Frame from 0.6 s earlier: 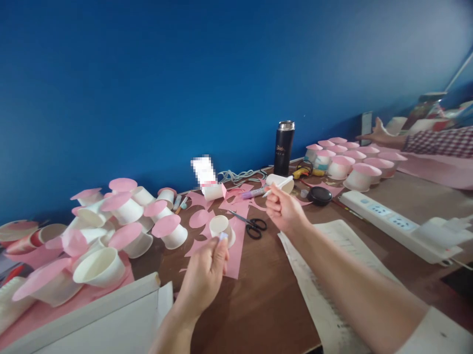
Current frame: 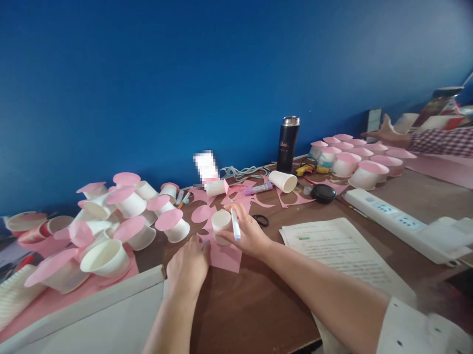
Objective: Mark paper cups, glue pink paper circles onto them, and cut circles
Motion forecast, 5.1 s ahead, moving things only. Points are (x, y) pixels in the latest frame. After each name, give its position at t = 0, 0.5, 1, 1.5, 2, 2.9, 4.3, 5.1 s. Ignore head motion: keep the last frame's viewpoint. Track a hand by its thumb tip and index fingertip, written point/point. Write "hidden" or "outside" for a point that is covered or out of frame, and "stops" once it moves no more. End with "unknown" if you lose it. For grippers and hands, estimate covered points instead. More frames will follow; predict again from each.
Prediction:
white paper cup: (222, 226) (228, 218) (213, 217) (232, 221) (214, 217) stops
white marker with lavender end: (235, 223) (259, 209) (260, 227) (263, 209) (267, 210) (268, 208) (252, 233) (253, 234)
left hand: (208, 241)/(204, 240) (210, 223)/(214, 230) (214, 226)/(212, 227) (247, 238)/(249, 233) (222, 229)/(225, 231) (221, 229)/(221, 230) (224, 227)/(230, 228) (225, 228)/(232, 229)
right hand: (219, 234)/(226, 209) (238, 213)/(242, 197) (242, 216)/(236, 199) (246, 200)/(246, 194) (251, 197)/(247, 190) (256, 199)/(249, 189) (233, 228)/(234, 225) (234, 228)/(236, 225)

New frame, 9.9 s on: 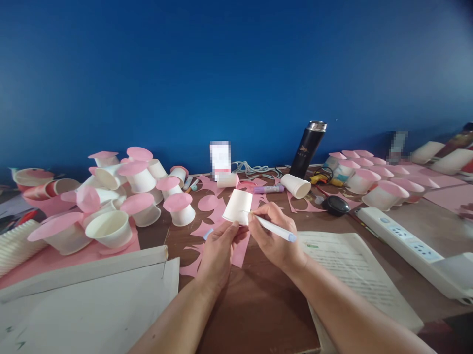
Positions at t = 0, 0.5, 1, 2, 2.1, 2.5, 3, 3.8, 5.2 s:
white marker with lavender end: (273, 227) (270, 229) (283, 218) (288, 209) (283, 219) (272, 224) stops
left hand: (240, 221)/(247, 222) (240, 220)/(246, 221) (234, 220)/(239, 220) (236, 220)/(233, 221) (237, 220)/(234, 221) (241, 221)/(241, 222) (241, 222)/(244, 219) (239, 221)/(238, 223) (230, 220)/(229, 219)
right hand: (252, 217)/(254, 219) (250, 220)/(252, 222) (264, 202)/(260, 196) (272, 200)/(266, 190) (262, 211)/(256, 201) (250, 221)/(246, 215) stops

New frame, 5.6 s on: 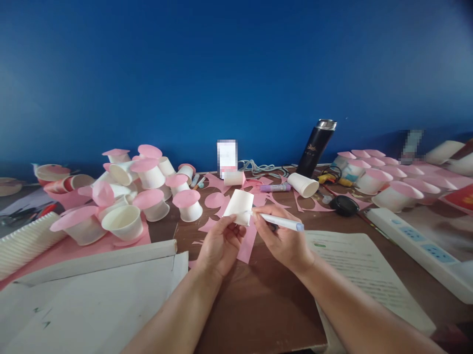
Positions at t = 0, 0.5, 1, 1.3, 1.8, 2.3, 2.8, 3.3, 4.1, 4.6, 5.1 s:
white marker with lavender end: (279, 221) (284, 218) (272, 210) (273, 209) (274, 225) (272, 227) (271, 227) (270, 226) (271, 227) (268, 228) (266, 230)
left hand: (236, 215)/(233, 214) (232, 213)/(229, 214) (238, 215)/(237, 214) (243, 216)/(240, 211) (242, 215)/(239, 211) (245, 217)/(244, 212) (246, 217)/(245, 214) (243, 216)/(244, 211) (243, 216)/(243, 213) (238, 215)/(239, 214) (237, 214)/(235, 215)
right hand: (258, 218)/(254, 211) (264, 211)/(260, 204) (256, 205)/(250, 200) (262, 203)/(261, 193) (256, 219)/(249, 211) (254, 222)/(245, 215) (253, 222)/(245, 215) (254, 220)/(246, 215) (254, 221)/(247, 215) (251, 222)/(244, 218) (250, 224)/(241, 221)

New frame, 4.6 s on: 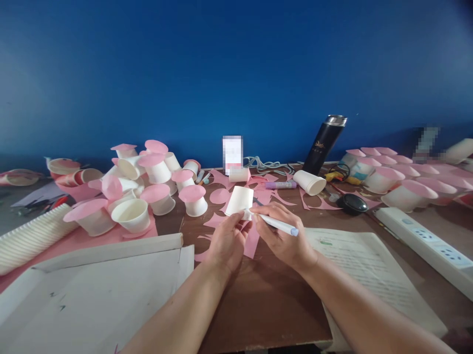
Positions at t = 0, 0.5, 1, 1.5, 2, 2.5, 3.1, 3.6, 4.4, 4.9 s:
white paper cup: (240, 202) (238, 201) (237, 201) (240, 202) (263, 199) (269, 199) (261, 209) (263, 202) stops
white marker with lavender end: (275, 223) (273, 225) (270, 227) (292, 211) (282, 206) (284, 203) (274, 210) (289, 205) (284, 214) (276, 202)
small lavender marker cap: (220, 225) (220, 225) (220, 225) (220, 225) (220, 225) (220, 225) (222, 222) (227, 214) (245, 211) (227, 221)
left hand: (244, 210)/(245, 209) (243, 209)/(241, 211) (242, 210)/(240, 212) (241, 210)/(239, 208) (253, 215)/(254, 209) (252, 213)/(259, 211) (221, 224)/(220, 223) (227, 217)/(224, 218) (242, 214)/(245, 207) (224, 223)/(227, 221)
right hand: (258, 218)/(251, 213) (257, 219)/(248, 216) (254, 222)/(246, 220) (272, 201)/(266, 195) (270, 193)/(261, 194) (274, 190)/(261, 195) (258, 208)/(263, 194) (277, 199)/(273, 186) (278, 203)/(266, 213) (264, 203)/(261, 190)

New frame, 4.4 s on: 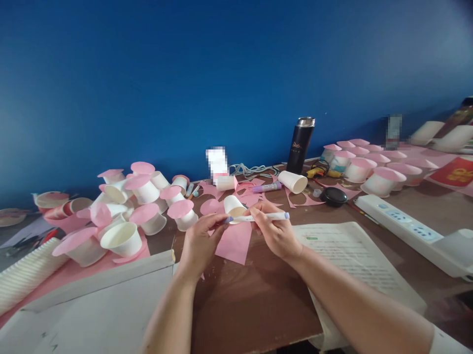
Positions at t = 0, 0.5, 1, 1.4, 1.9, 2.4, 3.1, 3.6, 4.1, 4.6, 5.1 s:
white paper cup: (234, 206) (234, 206) (229, 216) (245, 196) (221, 207) (202, 201) (208, 203) stops
white marker with lavender end: (262, 217) (257, 207) (252, 210) (264, 208) (246, 235) (258, 240) (258, 233) stops
small lavender marker cap: (228, 219) (216, 231) hidden hidden hidden hidden hidden hidden hidden hidden hidden
left hand: (227, 223)/(230, 216) (214, 233)/(217, 231) (230, 224)/(232, 237) (233, 220)/(245, 228) (214, 214)/(216, 216) (216, 216)/(215, 218) (225, 216)/(226, 220) (230, 218)/(232, 221) stops
right hand: (254, 208)/(247, 219) (246, 209)/(243, 197) (248, 212)/(244, 205) (256, 208)/(255, 203) (235, 230)/(231, 226) (245, 231)/(232, 214) (242, 227)/(236, 219) stops

